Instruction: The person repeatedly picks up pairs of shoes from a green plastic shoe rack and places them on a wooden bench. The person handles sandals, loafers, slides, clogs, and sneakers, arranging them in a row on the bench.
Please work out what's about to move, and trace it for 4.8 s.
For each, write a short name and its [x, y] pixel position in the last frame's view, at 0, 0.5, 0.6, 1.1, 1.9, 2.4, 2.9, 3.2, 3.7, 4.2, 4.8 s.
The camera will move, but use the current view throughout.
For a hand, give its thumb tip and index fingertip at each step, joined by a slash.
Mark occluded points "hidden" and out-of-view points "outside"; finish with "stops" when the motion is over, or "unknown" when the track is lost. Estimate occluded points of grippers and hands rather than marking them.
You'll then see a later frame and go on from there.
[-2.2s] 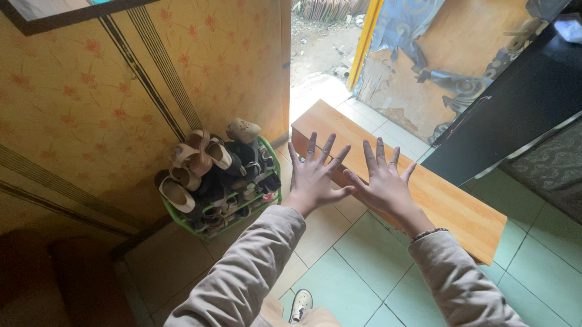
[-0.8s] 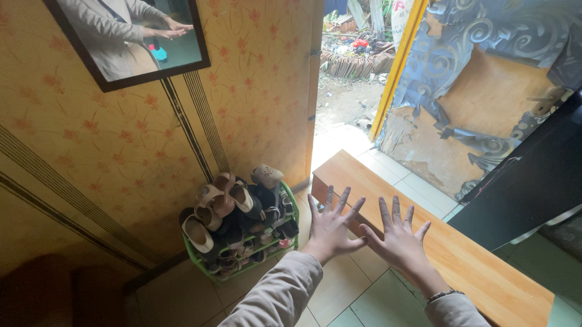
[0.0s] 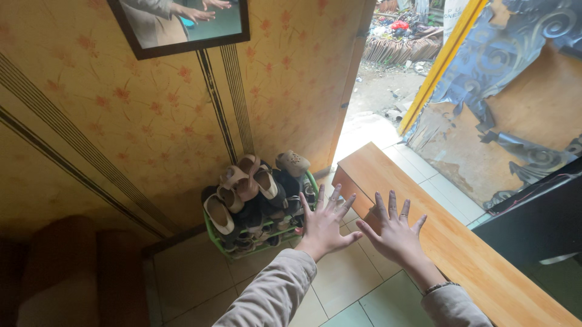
dusty pink strappy sandal: [247, 178] [247, 178] [247, 178] [247, 178] [247, 178] [247, 178] [252, 189] [253, 192] [285, 193] [342, 198] [395, 202]
left hand: [361, 236]/[353, 194] [300, 217]/[294, 180] [288, 215]/[282, 179] [256, 211]/[249, 177] [236, 193]/[230, 171] [232, 183]/[233, 181] [237, 170]/[241, 168] [240, 168]/[241, 168] [280, 166]/[284, 159] [344, 176]/[356, 167] [399, 185]/[403, 180]
right hand: [358, 225]/[378, 193] [305, 204]/[326, 175] [296, 203]/[315, 175] [268, 201]/[286, 171] [251, 193]/[255, 168] [253, 194]/[256, 169] [252, 188]/[256, 159] [252, 183]/[255, 155] [286, 170]/[291, 159] [351, 183]/[357, 172] [405, 192]/[409, 186]

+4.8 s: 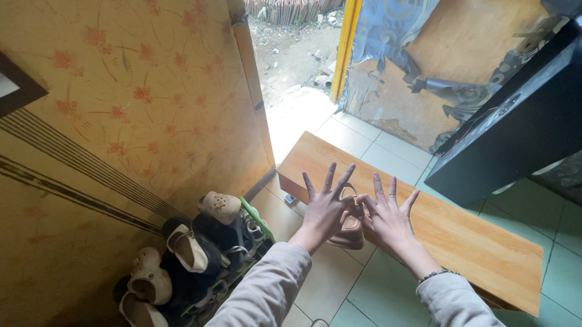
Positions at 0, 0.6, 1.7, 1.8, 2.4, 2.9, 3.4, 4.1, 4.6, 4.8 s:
dusty pink strappy sandal: [350, 223] [346, 192] [315, 144] [315, 144] [313, 134] [314, 136] [324, 144] stops
left hand: [347, 212]/[351, 205] [347, 175]/[345, 171] [311, 130]/[316, 123] [310, 129]/[315, 123] [308, 137]/[310, 133] [307, 148]/[309, 139] [314, 123]/[309, 101] [343, 101]/[334, 56] [334, 143]/[320, 97] [320, 162]/[303, 117]
right hand: [357, 213]/[361, 201] [353, 182]/[358, 172] [319, 135]/[315, 125] [320, 137]/[318, 129] [316, 146]/[313, 138] [317, 152]/[312, 141] [316, 117]/[316, 100] [336, 90]/[344, 57] [335, 132]/[338, 96] [328, 148]/[331, 113]

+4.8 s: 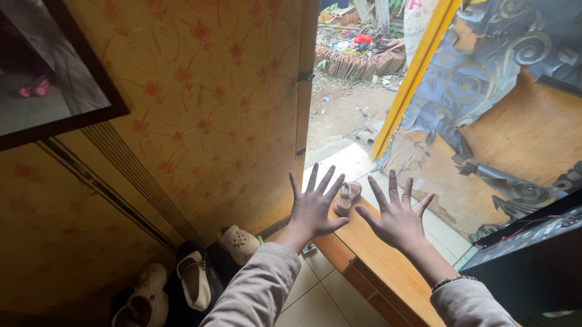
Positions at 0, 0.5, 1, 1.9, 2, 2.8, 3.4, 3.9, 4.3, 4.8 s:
black and cream Mary Jane shoe: [195, 279] [195, 279] [195, 279] [195, 279] [195, 279] [250, 281] [239, 287] [261, 236] [329, 246] [360, 259]
left hand: [347, 222]/[343, 174] [282, 242]/[278, 194] [220, 262]/[222, 214] [156, 304]/[152, 256] [150, 311]/[147, 263] outside/[133, 288] [147, 311]/[150, 261] [192, 273]/[199, 227] [263, 257]/[275, 214] [329, 251]/[342, 214]
right hand: [359, 211]/[371, 178] [304, 228]/[317, 193] [234, 252]/[252, 220] [192, 289]/[204, 254] [187, 293]/[199, 257] [204, 322]/[203, 311] [184, 314]/[178, 292] [227, 271]/[223, 255] [317, 263]/[317, 252] [368, 264]/[369, 251]

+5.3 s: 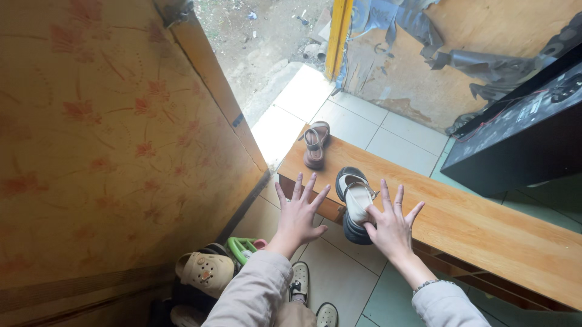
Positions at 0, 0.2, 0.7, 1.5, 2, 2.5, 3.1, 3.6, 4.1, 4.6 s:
black and cream Mary Jane shoe: [356, 203] [352, 192] [343, 167] [337, 177] [336, 176] [336, 176] [335, 179] [337, 178] [337, 178] [336, 183]
left hand: [325, 231]/[328, 186] [325, 215]/[331, 172] [322, 190]/[331, 157] [316, 201]/[325, 172] [316, 204]/[323, 175] [314, 205]/[322, 177] [313, 207]/[320, 180] [305, 218]/[314, 191] [309, 215]/[316, 187] [320, 200]/[323, 169]
right hand: [365, 226]/[368, 216] [361, 213]/[363, 203] [345, 184]/[347, 178] [332, 203]/[333, 199] [333, 203]/[334, 196] [333, 201]/[335, 196] [330, 211]/[330, 198] [331, 204]/[334, 194] [331, 203]/[336, 189] [336, 183]/[346, 167]

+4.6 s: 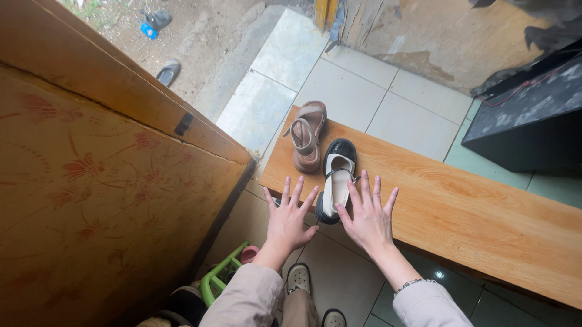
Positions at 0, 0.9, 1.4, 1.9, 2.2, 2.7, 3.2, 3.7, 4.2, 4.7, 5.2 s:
left hand: [317, 230]/[317, 186] outside outside outside outside outside outside outside outside outside outside
right hand: [337, 205]/[351, 179] outside/[334, 300] outside outside outside outside outside outside outside outside outside

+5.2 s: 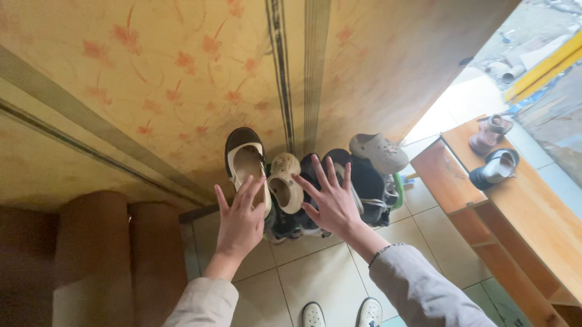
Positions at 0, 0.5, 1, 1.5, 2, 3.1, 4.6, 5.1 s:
black and cream Mary Jane shoe: [495, 169] [495, 169] [495, 169] [495, 169] [495, 169] [483, 188] [501, 186] [506, 181]
black and cream Mary Jane shoe: [247, 169] [374, 153] [455, 175] [465, 161] [476, 143] [487, 145] [483, 165] [484, 164]
left hand: [262, 215]/[261, 212] [382, 193]/[391, 188] [467, 204]/[472, 200] [483, 183]/[489, 181] [483, 152]/[486, 152] [486, 163]/[484, 165] [463, 183]/[469, 178] [464, 189]/[477, 172]
right hand: [304, 204]/[293, 173] [409, 200]/[414, 162] [503, 220]/[522, 186] [534, 219]/[552, 190] [517, 177]/[534, 155] [487, 202]/[492, 209] [487, 207]/[497, 205] [492, 203]/[507, 194]

